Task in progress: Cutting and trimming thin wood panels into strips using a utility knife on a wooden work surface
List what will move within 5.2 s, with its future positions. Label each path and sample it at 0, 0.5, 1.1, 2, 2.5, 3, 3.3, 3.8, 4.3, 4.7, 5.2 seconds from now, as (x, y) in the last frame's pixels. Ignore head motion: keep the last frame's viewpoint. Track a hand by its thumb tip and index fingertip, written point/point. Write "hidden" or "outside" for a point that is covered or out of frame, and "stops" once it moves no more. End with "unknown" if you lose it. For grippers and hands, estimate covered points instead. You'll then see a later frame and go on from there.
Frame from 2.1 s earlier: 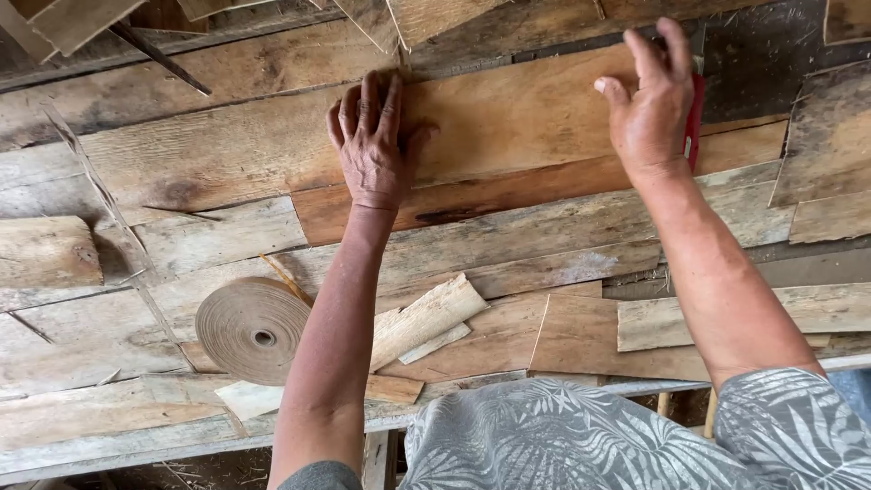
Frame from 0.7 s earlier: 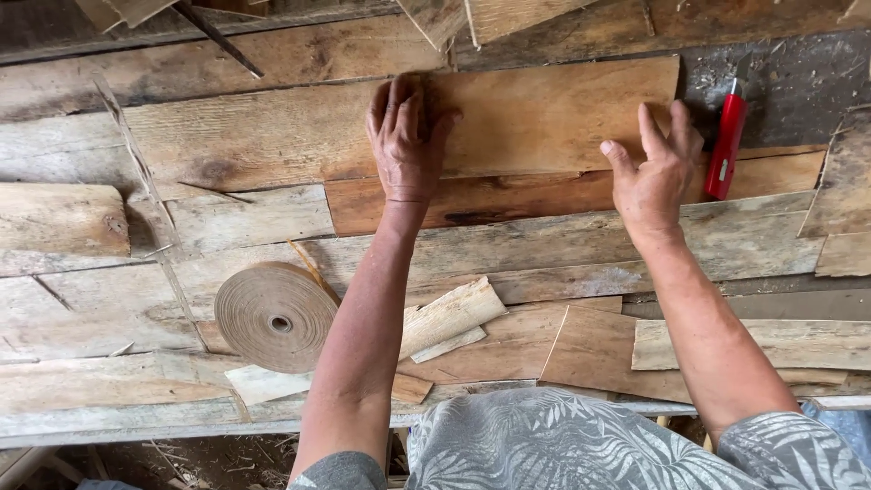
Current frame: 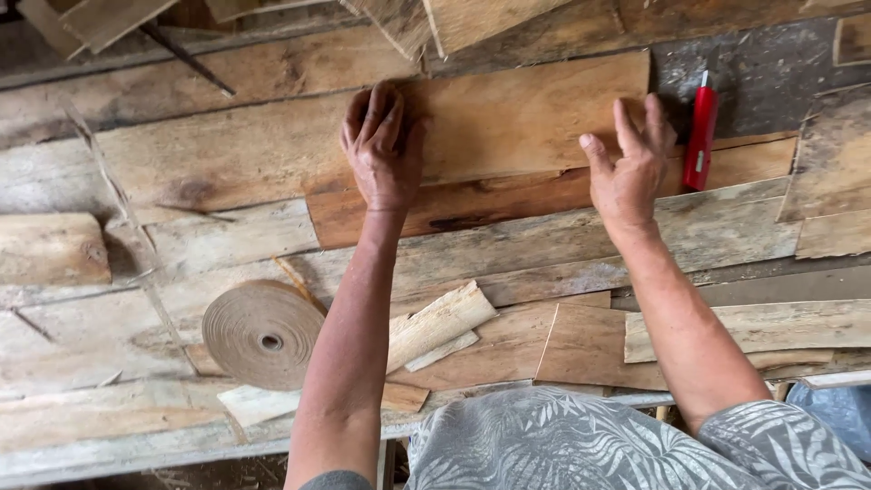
red utility knife: (700, 132) (700, 132) (700, 132) (700, 132) (702, 123) (747, 117) (600, 180) (460, 185) (460, 184) (487, 179) (529, 173)
left hand: (426, 119)/(404, 96) (424, 115)/(401, 93) (438, 145)/(413, 90) (427, 124)/(449, 98) (441, 133)/(451, 100) (458, 148)/(465, 121) (452, 154)/(463, 126) stops
right hand: (581, 137)/(618, 97) (586, 135)/(622, 97) (584, 133)/(612, 94) (581, 131)/(614, 97) (681, 146)/(728, 112) (741, 144)/(737, 120) (609, 194)/(600, 158) (489, 191)/(456, 176) (512, 171)/(457, 175) (543, 167)/(485, 171) (595, 164)/(528, 165)

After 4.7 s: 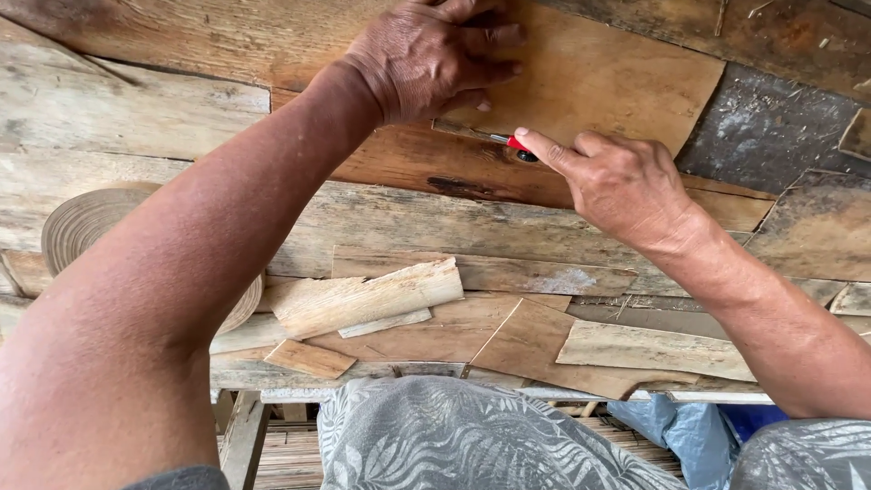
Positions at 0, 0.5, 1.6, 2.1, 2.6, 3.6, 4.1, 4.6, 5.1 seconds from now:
red utility knife: (525, 146) (572, 155) (627, 173) (658, 181) (718, 197) (734, 173) (780, 247) (602, 197) (495, 144)
wide tan veneer panel: (585, 79) (581, 80) (578, 97) (565, 102) (561, 101) (594, 85) stops
thin veneer sliver: hidden hidden hidden (529, 150) (529, 150) (560, 149) (583, 171) (562, 151) hidden
right hand: (590, 154)/(526, 135) (645, 170)/(573, 145) (691, 185)/(624, 162) (719, 193)/(656, 168) (760, 204)/(718, 186) (668, 181)/(685, 178) (694, 241)/(709, 244) (599, 215)/(606, 176) (517, 160)/(495, 130)

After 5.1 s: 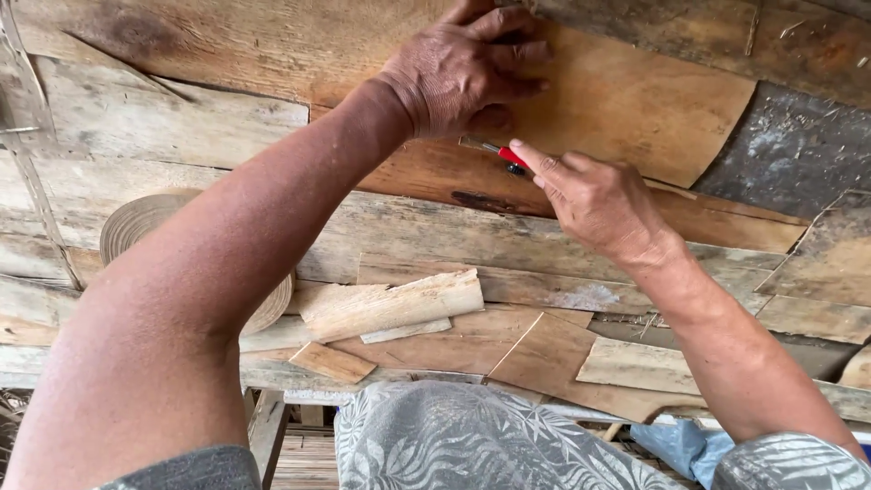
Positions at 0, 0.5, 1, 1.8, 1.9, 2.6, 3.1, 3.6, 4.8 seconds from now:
red utility knife: (517, 159) (511, 158) (578, 177) (720, 221) (729, 250) (542, 169) (515, 154) (514, 149) (568, 166)
thin veneer sliver: hidden hidden hidden (564, 172) (565, 179) hidden hidden hidden (621, 395)
right hand: (539, 175)/(517, 146) (563, 171)/(511, 146) (594, 188)/(581, 161) (688, 217)/(704, 251) (692, 241)/(704, 270) (562, 192)/(550, 156) (548, 159)/(516, 140) (543, 160)/(514, 136) (603, 173)/(570, 150)

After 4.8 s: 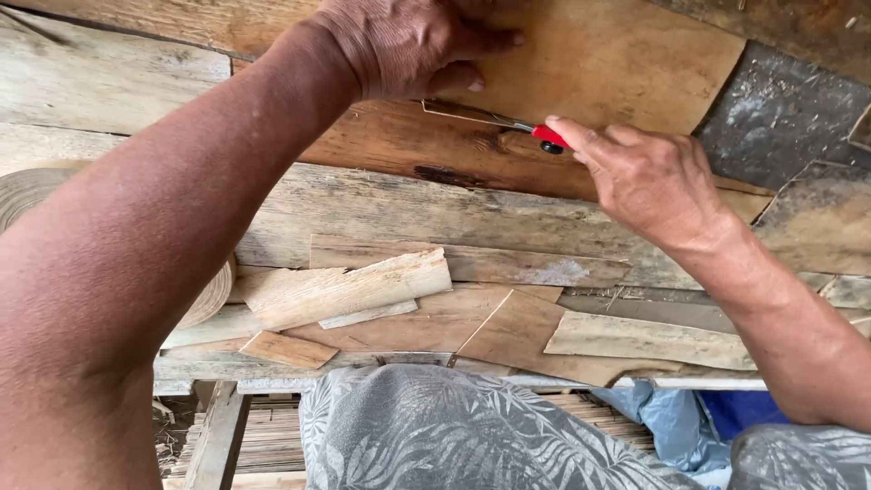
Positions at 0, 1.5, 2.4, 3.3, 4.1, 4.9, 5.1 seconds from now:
red utility knife: (551, 137) (719, 245) (682, 246) (692, 199) (691, 162) (705, 156) (708, 156)
wide tan veneer panel: (592, 61) (614, 66) stops
long reddish-brown veneer strip: (504, 161) (504, 161) (502, 159) (533, 155) (523, 152) (549, 155) (546, 153)
left hand: (480, 79)/(514, 36) (466, 94)/(466, 32) (399, 165)/(371, 105) (331, 153)/(264, 115) (303, 129)/(244, 110) (396, 91)/(335, 20) (443, 71)/outside
right hand: (589, 145)/(554, 119) (686, 248)/(698, 243) (676, 256)/(690, 238) (672, 203)/(685, 208) (656, 177)/(690, 181) (660, 171)/(711, 172) (664, 172)/(712, 173)

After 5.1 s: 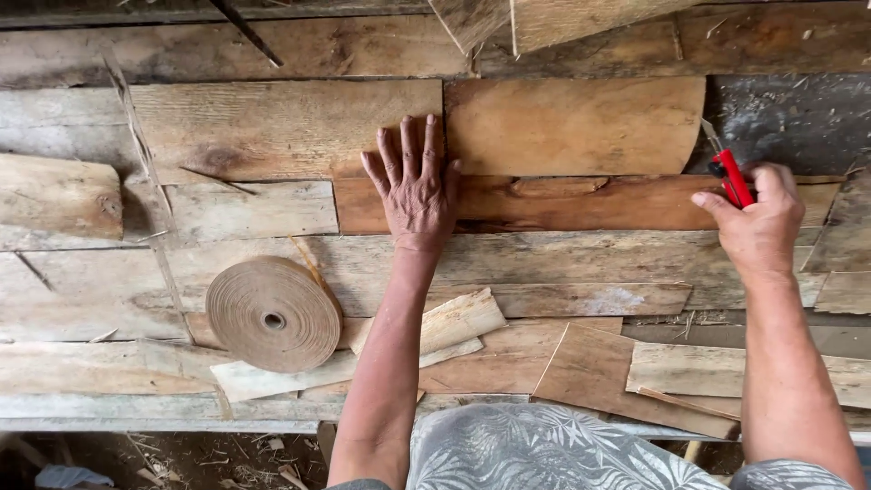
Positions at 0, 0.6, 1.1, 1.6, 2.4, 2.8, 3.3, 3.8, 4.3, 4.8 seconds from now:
red utility knife: (731, 174) (724, 126) (729, 126) (725, 120) (706, 127) (735, 117) (758, 113) (729, 122) stops
left hand: (457, 163)/(431, 120) (455, 161)/(429, 118) (457, 162)/(431, 118) (457, 160)/(432, 117) (454, 161)/(448, 121) (450, 168)/(437, 120) (463, 183)/(439, 120) (453, 184)/(442, 123) (464, 170)/(446, 118) (464, 168)/(446, 119)
right hand: (693, 197)/(742, 189) (678, 146)/(700, 151) (689, 143)/(709, 147) (684, 138)/(702, 143) (673, 144)/(692, 142) (687, 140)/(700, 137) (702, 134)/(714, 128) (680, 143)/(693, 140) (682, 137)/(692, 136) (679, 133)/(693, 133)

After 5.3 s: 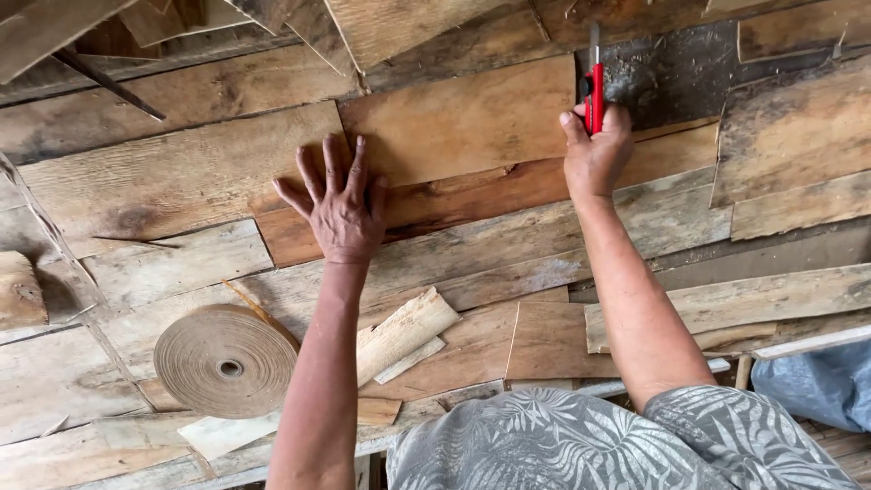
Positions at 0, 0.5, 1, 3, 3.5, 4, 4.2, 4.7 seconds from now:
red utility knife: (595, 93) (594, 96) (582, 103) (585, 123) (475, 177) (478, 178) (475, 176) (422, 189)
wide tan veneer panel: (460, 120) (469, 123) (475, 124) hidden hidden (483, 107) (479, 112) (485, 115)
left hand: (382, 179)/(360, 140) (376, 171)/(392, 143) (367, 163)/(412, 128) unknown
right hand: (566, 111)/(580, 111) (570, 114)/(582, 116) (565, 119)/(576, 115) (577, 139)/(575, 127) (500, 178)/(465, 171) (501, 180)/(468, 173) (500, 182)/(468, 168) (451, 190)/(414, 176)

